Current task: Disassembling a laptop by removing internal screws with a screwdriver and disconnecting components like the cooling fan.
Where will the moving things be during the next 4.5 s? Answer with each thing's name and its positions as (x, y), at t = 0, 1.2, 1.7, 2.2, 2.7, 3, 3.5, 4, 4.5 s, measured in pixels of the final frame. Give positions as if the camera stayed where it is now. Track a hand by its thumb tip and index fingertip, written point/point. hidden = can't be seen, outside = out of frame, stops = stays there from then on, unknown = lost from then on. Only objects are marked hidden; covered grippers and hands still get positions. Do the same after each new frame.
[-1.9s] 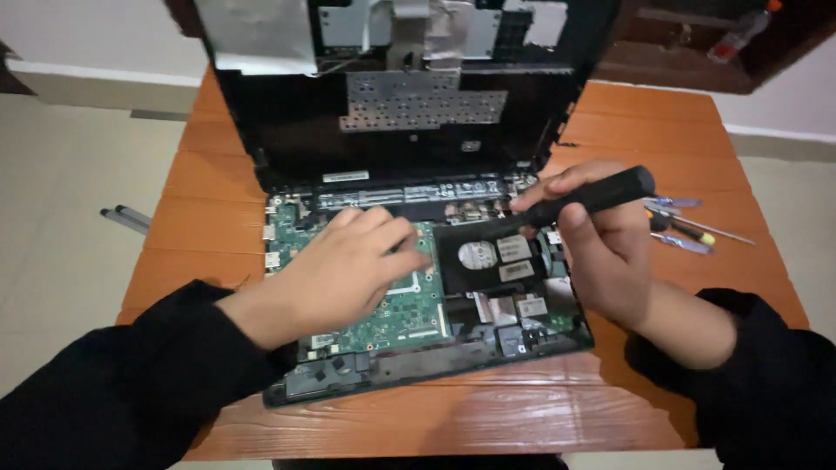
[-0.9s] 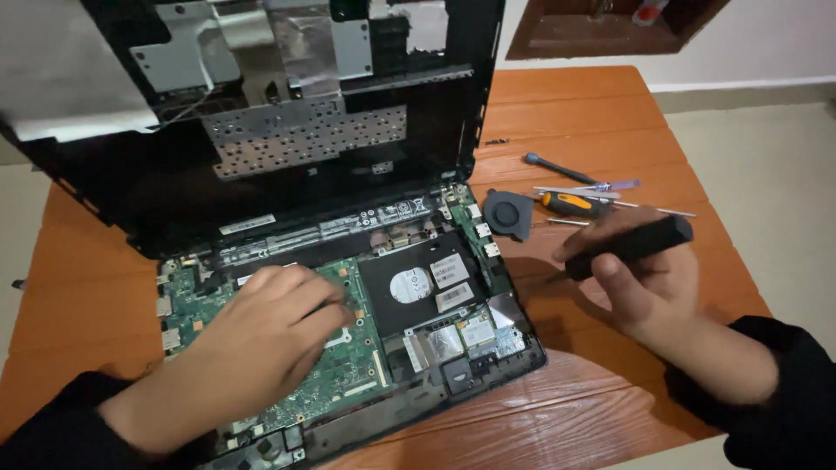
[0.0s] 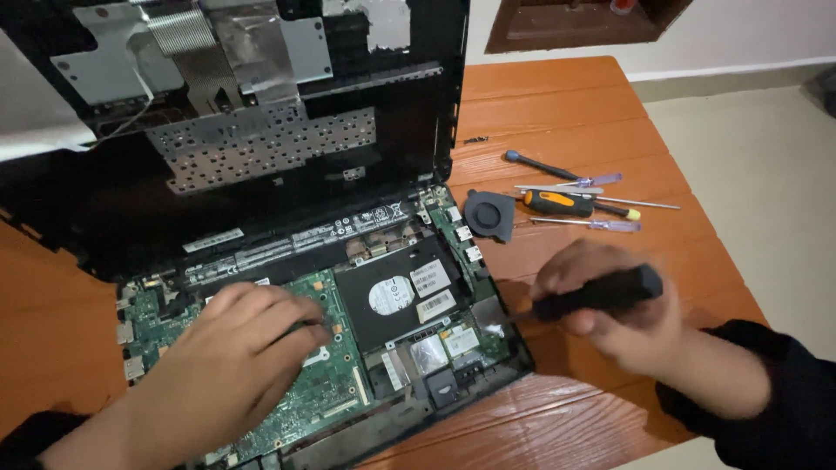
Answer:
black-handled screwdriver: (585, 298) (556, 128) (548, 134) (546, 134) (541, 142) (538, 145) (529, 149) (530, 149) (590, 191)
right hand: (576, 319)/(558, 289) (545, 126)/(544, 119) (534, 134)/(537, 129) (529, 134)/(533, 127) (521, 147)/(527, 139) (517, 152)/(524, 141) (508, 163)/(513, 144) (510, 161)/(514, 145) (570, 215)/(558, 181)

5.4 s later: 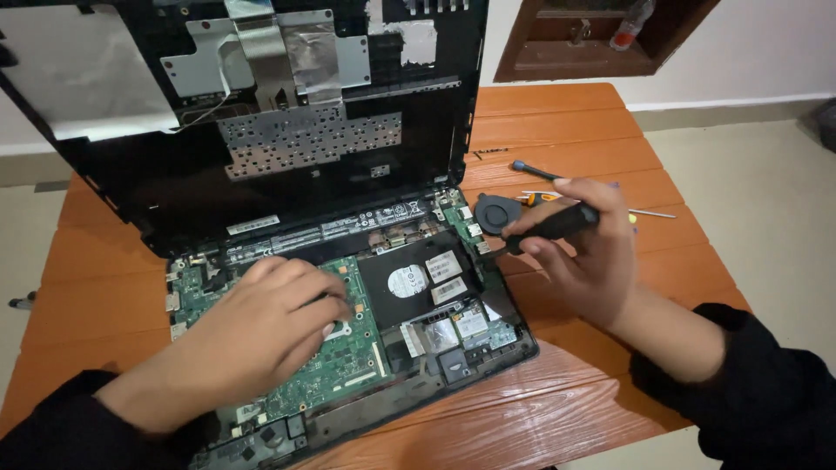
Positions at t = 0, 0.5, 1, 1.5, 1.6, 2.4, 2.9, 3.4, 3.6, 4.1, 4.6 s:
black-handled screwdriver: (541, 231) (541, 243) (543, 247) (540, 247) (539, 240) (538, 225) (549, 216) (569, 276) (558, 279) (553, 328) (544, 321)
left hand: (326, 326)/(348, 322) (325, 325)/(348, 320) (280, 287)/(342, 287) (254, 308)/(364, 283) (301, 314)/(352, 288) (314, 318)/(353, 298) (313, 315)/(354, 298) (310, 317)/(352, 299) (311, 316)/(352, 300) (315, 312)/(353, 298) (321, 322)/(357, 297)
right hand: (529, 241)/(557, 194) (525, 258)/(566, 217) (531, 262)/(562, 229) (521, 258)/(563, 225) (520, 253)/(566, 218) (543, 246)/(561, 194) (519, 231)/(566, 189) (557, 284)/(583, 244) (546, 284)/(565, 254) (549, 343)/(574, 321) (534, 346)/(570, 311)

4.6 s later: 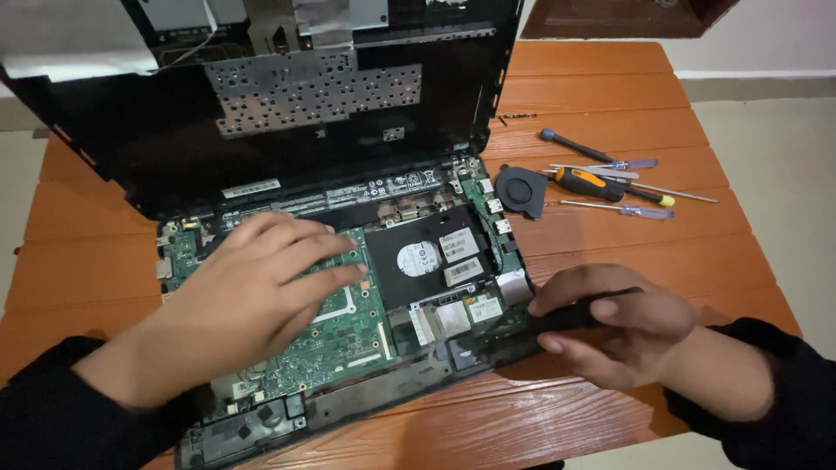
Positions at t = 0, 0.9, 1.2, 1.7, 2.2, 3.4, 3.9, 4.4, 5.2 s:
black-handled screwdriver: (568, 317) (567, 308) (568, 301) (560, 301) (539, 278) (306, 278) (319, 256) (345, 205) (361, 206)
left hand: (321, 299)/(360, 275) (329, 336)/(315, 332) (286, 276)/(269, 266) (224, 246)/(208, 249) (199, 210)/(152, 219) outside (59, 130)/(106, 86) (49, 137)/(106, 96) (51, 132)/(118, 123)
right hand: (552, 341)/(603, 312) (558, 320)/(611, 287) (558, 314)/(553, 296) (559, 310)/(614, 287) (501, 270)/(588, 220) (274, 304)/(283, 287) (309, 280)/(305, 237) (338, 214)/(344, 176) (346, 209)/(352, 190)

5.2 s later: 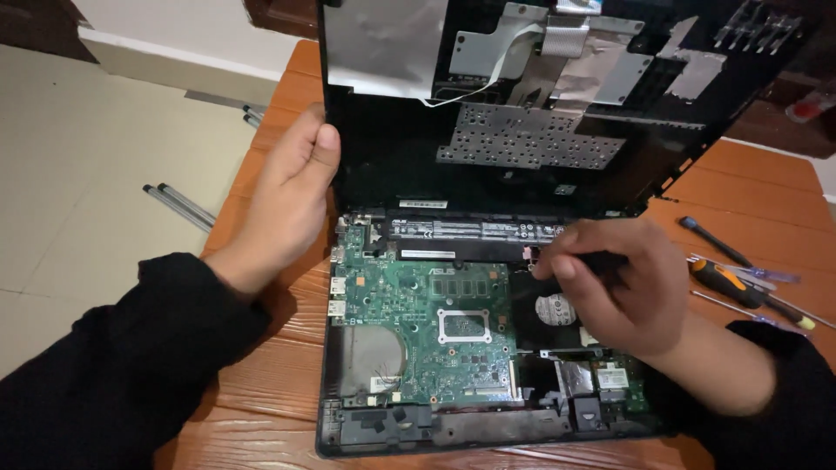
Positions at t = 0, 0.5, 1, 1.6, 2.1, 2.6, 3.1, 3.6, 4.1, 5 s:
black-handled screwdriver: (581, 262) (581, 251) (580, 248) (577, 246) (557, 251) (563, 228) (593, 242) (589, 237) (588, 234) (585, 229)
left hand: (330, 131)/(359, 130) (332, 132)/(353, 146) (332, 132)/(344, 156) (330, 133)/(344, 152) (331, 132)/(355, 141) (524, 200)/(521, 167) (542, 250)/(570, 235) (530, 251)/(587, 228) (568, 240)/(580, 233) (635, 271)/(614, 240)
right hand: (564, 260)/(575, 246) (555, 245)/(539, 254) (559, 248)/(545, 251) (561, 250)/(578, 224) (579, 267)/(542, 216) (532, 257)/(540, 230) (507, 260)/(505, 247) (547, 261)/(537, 256) (542, 280)/(548, 252) (536, 275)/(569, 163)

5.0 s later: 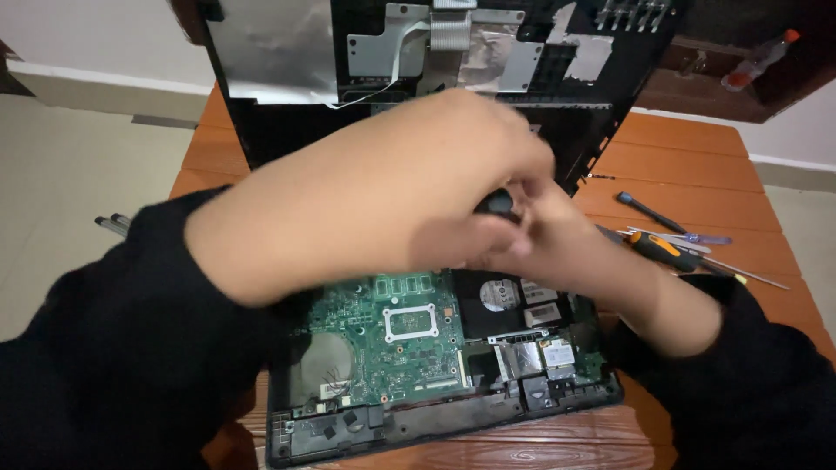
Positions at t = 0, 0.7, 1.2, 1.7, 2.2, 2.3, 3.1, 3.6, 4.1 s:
black-handled screwdriver: (494, 211) (479, 209) (472, 220) (549, 134) (750, 111) (751, 112) (742, 191) (820, 322) (625, 356)
left hand: (517, 245)/(506, 218) (469, 232)/(517, 215) (448, 200)/(455, 203) (540, 98)/(572, 51) (593, 215)/(590, 196) (599, 219)/(590, 196) (604, 290)/(570, 266) (626, 327)/(551, 316) (518, 297)/(493, 329)
right hand: (467, 262)/(484, 150) (451, 262)/(455, 187) (450, 268)/(453, 236) (510, 205)/(510, 197) (689, 146)/(660, 143) (684, 149)/(660, 146) (629, 249)/(622, 239) (678, 331)/(623, 321) (534, 322)/(521, 309)

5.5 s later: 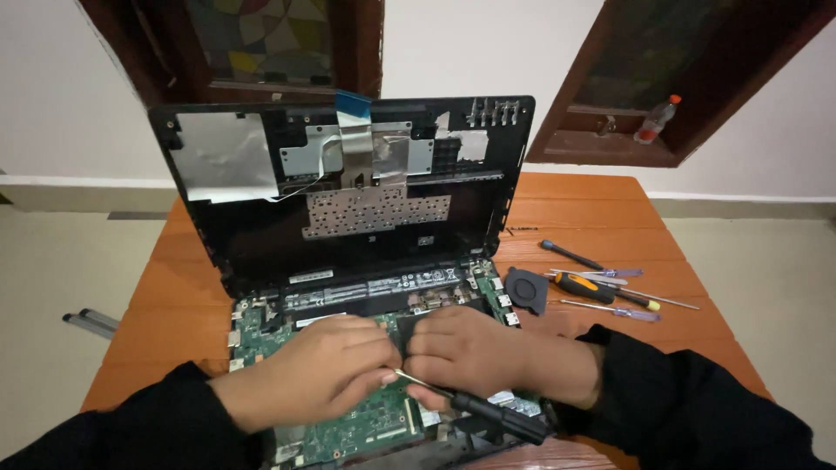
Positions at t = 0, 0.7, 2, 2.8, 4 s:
black-handled screwdriver: (477, 407) (475, 404) (477, 406) (454, 292) (440, 283)
left hand: (395, 370)/(389, 376) (394, 368)/(386, 371) (385, 342)/(378, 346) (383, 325)/(382, 321) (458, 265)/(441, 247)
right hand: (410, 384)/(422, 371) (408, 384)/(418, 367) (405, 380)/(401, 365) (405, 314)/(431, 331) (425, 320)/(427, 277)

